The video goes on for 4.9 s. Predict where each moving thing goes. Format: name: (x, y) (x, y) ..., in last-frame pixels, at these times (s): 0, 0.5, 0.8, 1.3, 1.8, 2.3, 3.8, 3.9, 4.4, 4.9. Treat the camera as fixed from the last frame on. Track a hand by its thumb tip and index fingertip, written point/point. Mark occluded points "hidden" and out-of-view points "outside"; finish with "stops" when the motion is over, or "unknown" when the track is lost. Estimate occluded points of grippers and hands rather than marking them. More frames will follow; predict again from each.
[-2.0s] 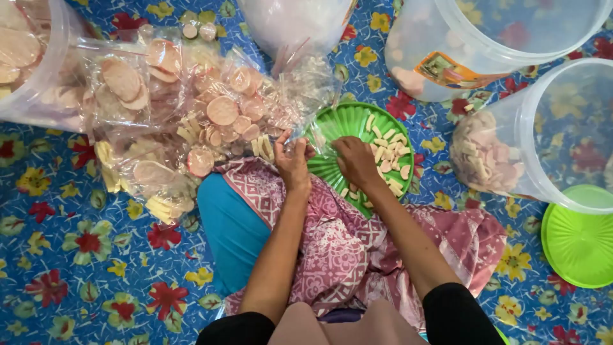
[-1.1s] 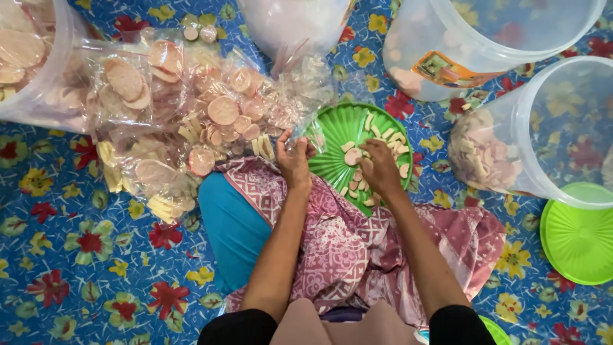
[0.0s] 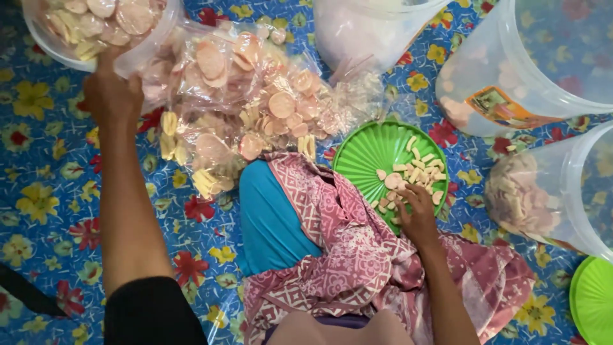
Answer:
clear tub full of crackers: (110, 38) (95, 48) (49, 77) (27, 92) (105, 111) stops
small clear bag of crackers: hidden hidden hidden hidden (414, 181) (402, 190) (409, 194) stops
left hand: (134, 77)/(121, 52) (104, 92)/(83, 83) (63, 125)/(35, 123) (129, 130)/(93, 101) (407, 172)/(392, 148) (405, 187)/(396, 161) (406, 193)/(406, 169) (400, 192)/(402, 169) (405, 195)/(405, 171) (400, 188)/(401, 174)
right hand: (397, 200)/(398, 192) (399, 203)/(398, 195) (396, 204)/(396, 196) (399, 203)/(398, 195) (413, 200)/(414, 193) (412, 196)/(414, 191) (413, 202)/(420, 196) (411, 200)/(419, 193) (410, 202)/(423, 189) (412, 199)/(422, 195)

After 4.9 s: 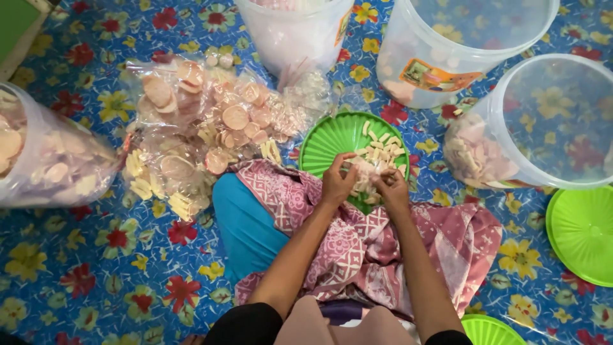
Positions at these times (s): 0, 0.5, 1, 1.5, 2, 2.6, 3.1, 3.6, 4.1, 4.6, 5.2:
clear tub partly filled with crackers: (536, 127) (536, 127) (536, 127) (536, 127) (536, 127) (536, 127) (522, 155) (484, 168) (489, 162) (496, 163) (503, 167)
left hand: (355, 168)/(354, 156) (338, 160)/(344, 149) (347, 161)/(353, 153) (367, 179)/(362, 157) (365, 176)/(364, 170) (363, 174)/(360, 170) (361, 175)/(358, 168) (382, 172)/(378, 165) (412, 177)/(400, 173) (415, 178)/(407, 171) (421, 178)/(412, 173)
right hand: (373, 177)/(382, 172) (379, 185)/(377, 181) (381, 187)/(377, 178) (374, 184)/(366, 175) (379, 183)/(372, 180) (512, 151)/(539, 139) (446, 206)/(448, 198) (430, 231)/(433, 216) (453, 169)/(478, 139) (424, 148)/(455, 133) (434, 161)/(457, 148)

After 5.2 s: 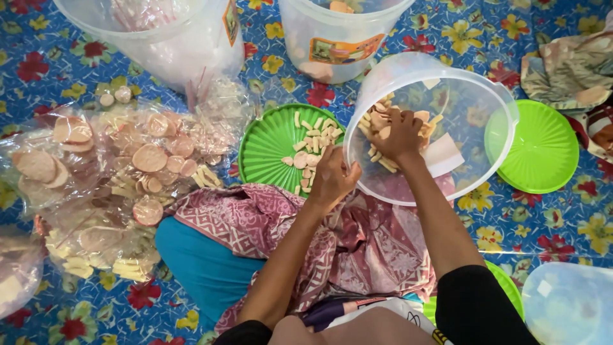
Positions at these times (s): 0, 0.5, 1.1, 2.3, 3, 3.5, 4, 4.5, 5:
clear tub partly filled with crackers: (429, 129) (431, 128) (459, 86) (452, 93) stops
small clear bag of crackers: hidden hidden hidden (277, 158) (307, 168) (307, 171) (306, 171) (310, 166) (308, 173)
handful of pink and yellow crackers: (391, 123) (391, 125) (449, 85) (310, 149) (316, 143) stops
left hand: (358, 165)/(348, 163) (363, 163)/(350, 162) (401, 110)/(385, 125) (256, 156)/(256, 148) (297, 172)/(295, 160) (297, 168)/(297, 159) (301, 169)/(302, 161) (292, 167)/(294, 158) (296, 170)/(298, 163)
right hand: (372, 135)/(389, 114) (372, 138)/(384, 118) (452, 70)/(460, 68) (317, 131)/(317, 127) (316, 173)/(322, 157) (316, 172)/(318, 160) (311, 178)/(315, 163) (325, 168)/(328, 165) (318, 171)/(318, 168)

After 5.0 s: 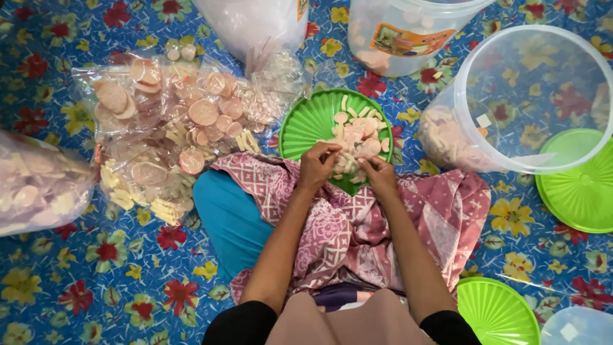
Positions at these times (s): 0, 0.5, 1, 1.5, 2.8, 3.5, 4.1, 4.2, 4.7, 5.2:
small clear bag of crackers: (348, 158) (348, 155) (348, 156) (344, 157) (343, 146) (352, 153) stops
left hand: (338, 152)/(341, 145) (340, 152)/(341, 143) (345, 159)/(343, 144) (342, 150)/(340, 140) (328, 145)/(325, 138) (341, 156)/(339, 147) (346, 164)/(346, 148) (347, 164)/(346, 144) (350, 165)/(353, 144) (336, 151)/(325, 120)
right hand: (358, 159)/(358, 156) (361, 158)/(356, 151) (358, 155)/(351, 151) (348, 165)/(347, 157) (367, 151)/(374, 141) (363, 155)/(368, 149) (356, 161)/(362, 152) (356, 159)/(361, 152) (356, 157)/(360, 152) (374, 152)/(376, 151)

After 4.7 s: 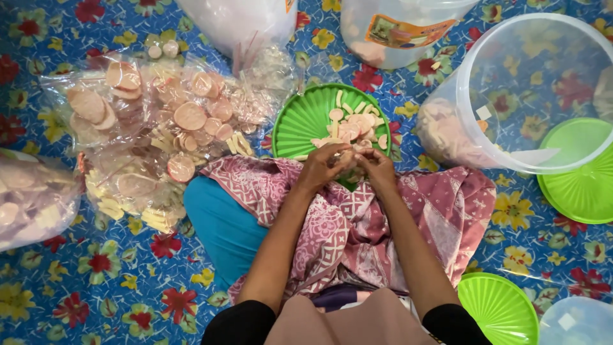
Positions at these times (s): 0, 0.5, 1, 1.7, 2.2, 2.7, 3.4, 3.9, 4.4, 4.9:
small clear bag of crackers: (350, 158) (350, 157) (347, 161) (343, 167) (346, 167) (332, 163) hidden hidden hidden hidden
pile of bagged crackers: (155, 134) (155, 134) (155, 134) (155, 134) (155, 134) (155, 134) (160, 136) (125, 130) (104, 135) (104, 139)
left hand: (348, 167)/(352, 145) (334, 152)/(321, 120) (342, 168)/(339, 144) (344, 162)/(340, 153) (347, 160)/(342, 153) (325, 150)/(323, 151) (233, 145)/(211, 107) (190, 136)/(163, 98) (173, 105)/(168, 82) (207, 103)/(202, 95)
right hand: (354, 157)/(359, 151) (373, 150)/(375, 149) (359, 155)/(365, 150) (347, 169)/(351, 152) (345, 161)/(349, 157) (356, 156)/(356, 158) (356, 155)/(356, 152) (353, 158)/(354, 155) (348, 158)/(347, 158) (348, 159)/(347, 155)

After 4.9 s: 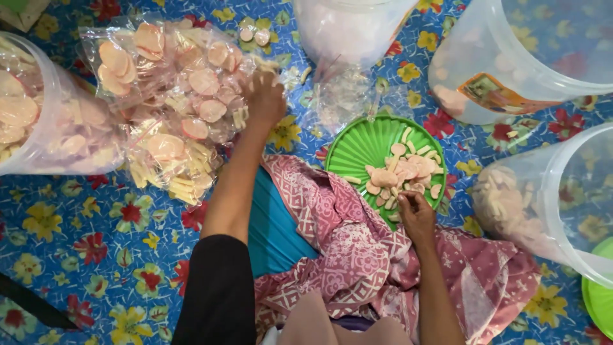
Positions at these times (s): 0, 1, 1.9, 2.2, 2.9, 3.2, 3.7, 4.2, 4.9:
few loose cracker pieces: (250, 150) (250, 150) (249, 147) (256, 146) (339, 152) (440, 167) hidden hidden hidden
left hand: (281, 98)/(279, 89) (314, 85)/(313, 80) (254, 152)/(238, 151) (256, 151)/(250, 151) (341, 160)/(346, 155) (435, 184)/(442, 179) (599, 188)/outside (291, 138)/(289, 129) (366, 129)/(361, 103)

